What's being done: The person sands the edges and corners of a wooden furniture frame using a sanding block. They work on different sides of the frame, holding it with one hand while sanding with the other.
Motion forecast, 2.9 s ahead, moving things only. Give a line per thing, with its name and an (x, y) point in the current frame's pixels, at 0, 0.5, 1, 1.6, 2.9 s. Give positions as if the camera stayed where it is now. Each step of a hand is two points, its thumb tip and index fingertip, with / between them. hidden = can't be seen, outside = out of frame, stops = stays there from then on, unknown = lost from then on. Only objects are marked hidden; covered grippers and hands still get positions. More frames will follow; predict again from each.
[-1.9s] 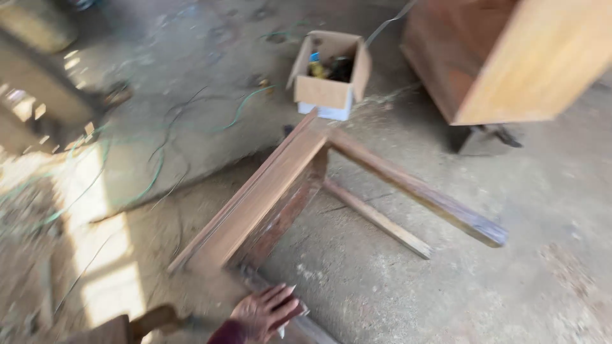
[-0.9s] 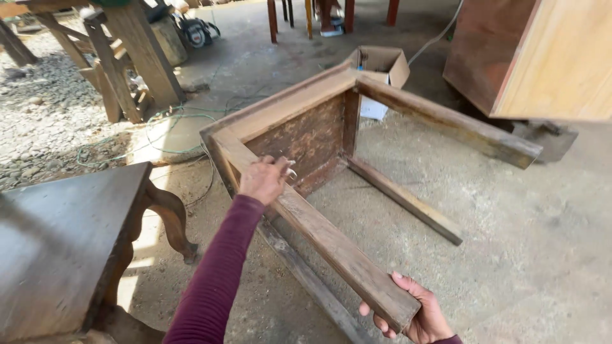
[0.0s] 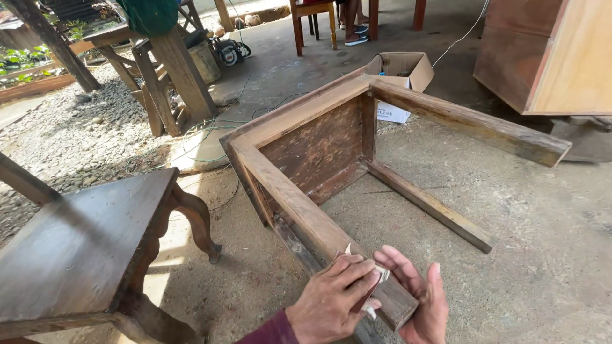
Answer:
folded piece of sandpaper: (365, 281) (343, 251) (291, 200) (311, 216) (260, 173)
left hand: (374, 304)/(374, 274) (346, 264)/(349, 254) (300, 216)/(305, 203) (314, 227)/(317, 223) (261, 174)/(263, 168)
right hand: (438, 262)/(385, 253) (427, 269)/(400, 266) (432, 274)/(408, 267) (430, 280)/(406, 270) unknown

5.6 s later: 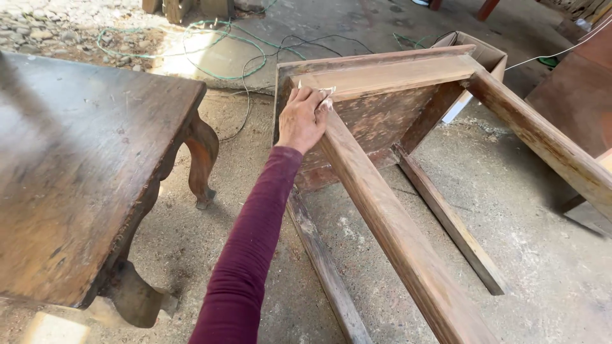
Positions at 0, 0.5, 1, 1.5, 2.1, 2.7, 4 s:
folded piece of sandpaper: (318, 96) (334, 123) (394, 214) (366, 154) (442, 229) (450, 249) (498, 322)
left hand: (325, 105)/(324, 98) (337, 138)/(341, 131) (391, 234)/(400, 234) (378, 172)/(365, 135) (458, 265)/(435, 210) (469, 284)/(434, 225) outside/(527, 329)

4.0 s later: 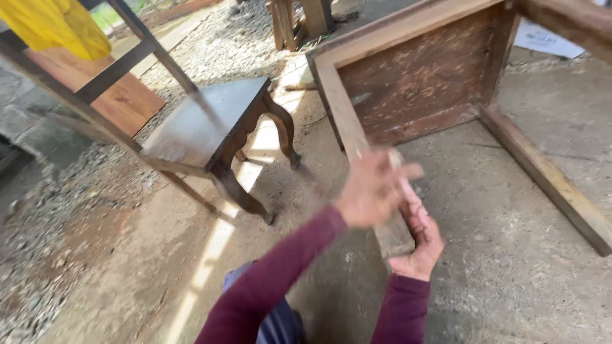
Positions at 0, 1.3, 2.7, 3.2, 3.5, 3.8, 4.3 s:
folded piece of sandpaper: (387, 162) (371, 146) (391, 187) (388, 190) (365, 144) (379, 187) (385, 196)
left hand: (406, 189)/(419, 171) (398, 165)/(402, 167) (431, 210)/(422, 197) (433, 209)/(413, 202) (407, 159)/(390, 162) (416, 200)/(401, 196) (431, 219)/(417, 213)
right hand: (428, 214)/(405, 187) (414, 209)/(396, 195) (450, 220)/(428, 204) (436, 215)/(423, 196) (444, 203)/(403, 187) (453, 218)/(422, 205) (454, 221)/(410, 187)

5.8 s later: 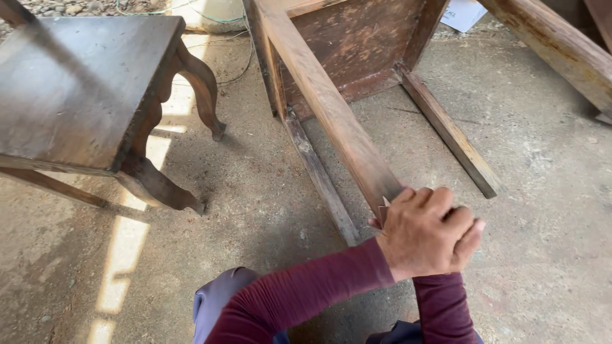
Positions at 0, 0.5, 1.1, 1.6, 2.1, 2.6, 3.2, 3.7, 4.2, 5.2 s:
folded piece of sandpaper: (402, 210) (389, 177) (360, 155) (331, 97) (366, 136) (318, 71) (370, 135) (358, 106) (382, 130) (391, 156)
left hand: (481, 230)/(460, 223) (438, 172)/(423, 173) (407, 147)/(398, 148) (363, 78)/(354, 80) (406, 139)/(396, 138) (354, 63)/(341, 61) (413, 141)/(393, 128) (386, 81)/(372, 83) (425, 108)/(402, 116) (434, 156)/(421, 145)
right hand: (453, 213)/(419, 201) (456, 209)/(397, 192) (463, 205)/(399, 186) (460, 213)/(400, 186) (463, 213)/(398, 190) (457, 208)/(401, 184) (466, 211)/(422, 193) (474, 217)/(430, 193) (469, 214)/(427, 186) (460, 216)/(413, 185)

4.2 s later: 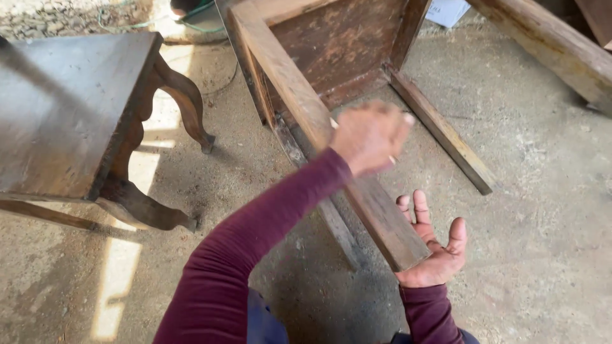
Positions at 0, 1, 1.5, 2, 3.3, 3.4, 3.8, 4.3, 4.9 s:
folded piece of sandpaper: (367, 141) (377, 168) (355, 132) (396, 208) (403, 183) (373, 142) (405, 199) (361, 151) (349, 125)
left hand: (408, 118)/(386, 126) (421, 166)/(408, 155) (389, 111)/(373, 113) (445, 219)/(429, 207) (442, 197)/(432, 190) (408, 137)/(394, 136) (447, 210)/(434, 197) (403, 141)/(384, 136) (397, 113)/(377, 109)
right hand: (463, 223)/(418, 196) (453, 226)/(404, 196) (470, 228)/(415, 196) (467, 226)/(429, 194) (469, 226)/(430, 195) (466, 221)/(411, 189) (454, 220)/(423, 196) (461, 219)/(404, 190) (463, 218)/(406, 186)

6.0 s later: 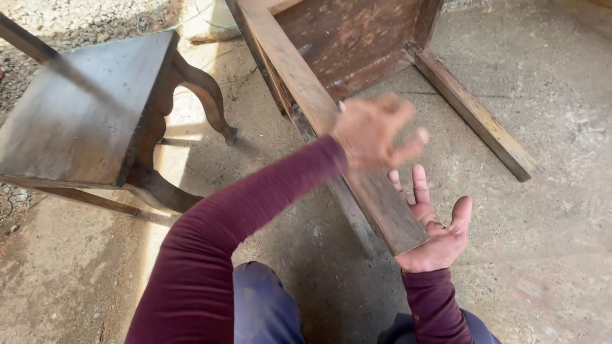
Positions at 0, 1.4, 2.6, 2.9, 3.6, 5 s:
folded piece of sandpaper: (363, 126) (310, 55) (391, 154) (338, 78) (342, 96) (311, 95)
left hand: (423, 137)/(400, 122) (339, 33)/(325, 35) (432, 160)/(409, 157) (367, 57)/(357, 63) (375, 77)/(364, 80) (332, 66)/(322, 67)
right hand: (472, 200)/(411, 167) (472, 197)/(417, 174) (473, 196)/(410, 170) (470, 194)/(416, 167) (476, 194)/(420, 167) (436, 197)/(426, 175)

